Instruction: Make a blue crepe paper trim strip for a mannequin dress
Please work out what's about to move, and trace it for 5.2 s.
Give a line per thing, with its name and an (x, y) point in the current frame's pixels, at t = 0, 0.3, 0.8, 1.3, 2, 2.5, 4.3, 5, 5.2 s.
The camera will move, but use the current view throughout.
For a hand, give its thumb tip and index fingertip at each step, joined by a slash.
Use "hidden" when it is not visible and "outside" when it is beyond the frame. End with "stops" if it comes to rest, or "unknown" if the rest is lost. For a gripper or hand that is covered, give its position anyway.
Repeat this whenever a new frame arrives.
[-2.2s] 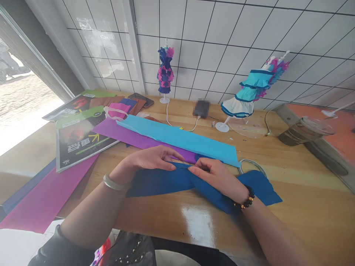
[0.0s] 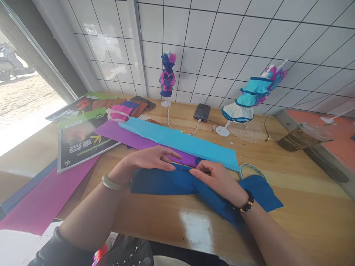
wide dark blue crepe paper sheet: (202, 188) (203, 188) (203, 188) (204, 189) (205, 189) (205, 190) (214, 187) stops
yellow and black thread snips: hidden hidden hidden hidden hidden hidden (238, 154) (214, 155) (212, 155)
left hand: (175, 169)/(183, 159) (174, 166)/(182, 159) (177, 168)/(183, 159) (176, 167)/(183, 158) (175, 166)/(182, 157) (176, 168)/(184, 158) (174, 159)/(180, 147) (178, 145)/(181, 142) (180, 146)/(180, 150)
right hand: (191, 170)/(200, 179) (193, 169)/(202, 178) (191, 170)/(199, 178) (192, 170)/(201, 178) (192, 169)/(201, 177) (191, 170)/(199, 178) (227, 158)/(234, 166) (201, 162)/(206, 163) (201, 161)/(205, 164)

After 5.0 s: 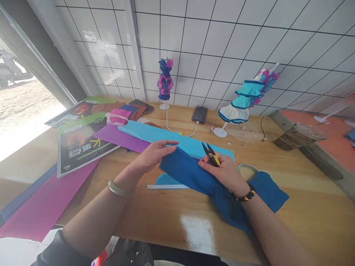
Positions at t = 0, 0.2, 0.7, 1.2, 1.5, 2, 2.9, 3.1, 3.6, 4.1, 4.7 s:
wide dark blue crepe paper sheet: (214, 188) (215, 188) (215, 189) (214, 186) (215, 185) (215, 188) (215, 189) (215, 189) (215, 190) (215, 191) (217, 196)
yellow and black thread snips: (212, 156) (210, 156) (208, 156) (204, 163) (204, 162) (201, 160) (199, 159) (199, 159) (197, 159) (198, 159) (195, 158)
left hand: (177, 147)/(180, 144) (178, 148)/(179, 152) (178, 146)/(177, 149) (172, 139)/(172, 141) (171, 139)/(171, 141) (174, 141)/(174, 143) (176, 142)/(176, 144) (176, 141)/(175, 144) (176, 142)/(176, 144) (180, 151)/(178, 138) (183, 156)/(182, 140)
right hand: (200, 163)/(204, 164) (199, 163)/(204, 165) (198, 163)/(203, 165) (208, 163)/(207, 173) (208, 161)/(216, 173) (204, 160)/(206, 172) (201, 158)/(203, 170) (200, 158)/(204, 171) (200, 159)/(202, 170) (200, 159)/(202, 170) (197, 159)/(200, 170)

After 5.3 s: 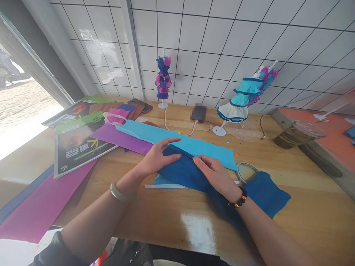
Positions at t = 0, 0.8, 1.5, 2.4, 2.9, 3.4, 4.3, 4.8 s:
yellow and black thread snips: (192, 157) (192, 158) (192, 158) (192, 157) (192, 157) (191, 157) (190, 158) (218, 148)
left hand: (182, 155)/(181, 140) (179, 147)/(172, 155) (176, 150)/(176, 145) (181, 157)/(184, 147) (182, 157)/(183, 148) (185, 160)/(186, 150) (183, 160)/(185, 148) (172, 146)/(173, 141)
right hand: (194, 158)/(200, 170) (194, 158)/(199, 170) (195, 157)/(198, 169) (194, 158)/(199, 169) (193, 157)/(200, 170) (193, 158)/(197, 170) (192, 158)/(197, 170) (223, 144)/(219, 155)

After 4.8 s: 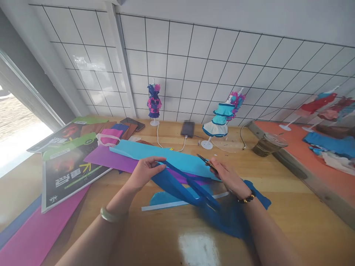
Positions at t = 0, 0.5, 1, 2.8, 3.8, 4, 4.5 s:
wide dark blue crepe paper sheet: (214, 213) (201, 208) (189, 207) (151, 223) (147, 227) stops
narrow dark blue crepe paper strip: (197, 185) (195, 187) (191, 187) (162, 182) (186, 179) (190, 184) (190, 183)
yellow and black thread snips: (207, 163) (230, 158) (238, 166) stops
left hand: (166, 166)/(166, 160) (166, 162)/(165, 163) (153, 153)/(150, 149) (94, 161)/(88, 157) (129, 154)/(127, 149) (136, 158)/(134, 153) (134, 161)/(135, 155)
right hand: (211, 160)/(209, 169) (226, 160)/(227, 158) (184, 184)/(184, 186) (221, 199)/(222, 206) (250, 201)/(258, 216) (255, 209)/(263, 221) unknown

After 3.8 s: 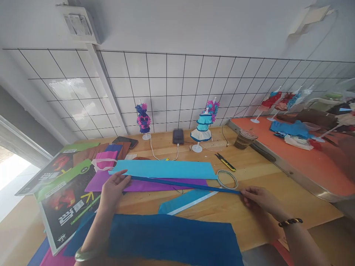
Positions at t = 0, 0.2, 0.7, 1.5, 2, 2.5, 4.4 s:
narrow dark blue crepe paper strip: (186, 185) (190, 189) (190, 188) (186, 187) (187, 193) (194, 196) (206, 197)
left hand: (131, 175)/(127, 170) (138, 177)/(135, 172) (137, 180)/(136, 174) (136, 180)/(136, 174) (137, 186)/(137, 179) (147, 192)/(148, 186) (160, 202)/(163, 195)

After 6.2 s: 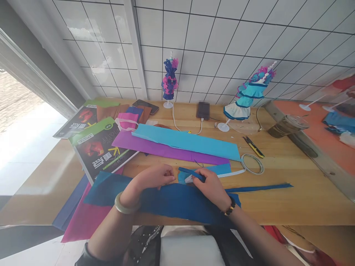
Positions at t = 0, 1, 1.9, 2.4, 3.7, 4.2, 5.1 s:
narrow dark blue crepe paper strip: (236, 190) (263, 168) (269, 160) hidden (245, 194) (241, 193) (238, 191)
white tape backing strip: (225, 175) (230, 174) (258, 172) (248, 173) stops
left hand: (175, 178)/(171, 183) (177, 189)/(174, 191) (177, 188)/(175, 188) (180, 172)/(176, 174) (186, 185)/(175, 192) (184, 181)/(174, 190) (183, 180)/(172, 186)
right hand: (194, 177)/(193, 180) (248, 173)/(247, 175) (282, 171)/(283, 174) unknown

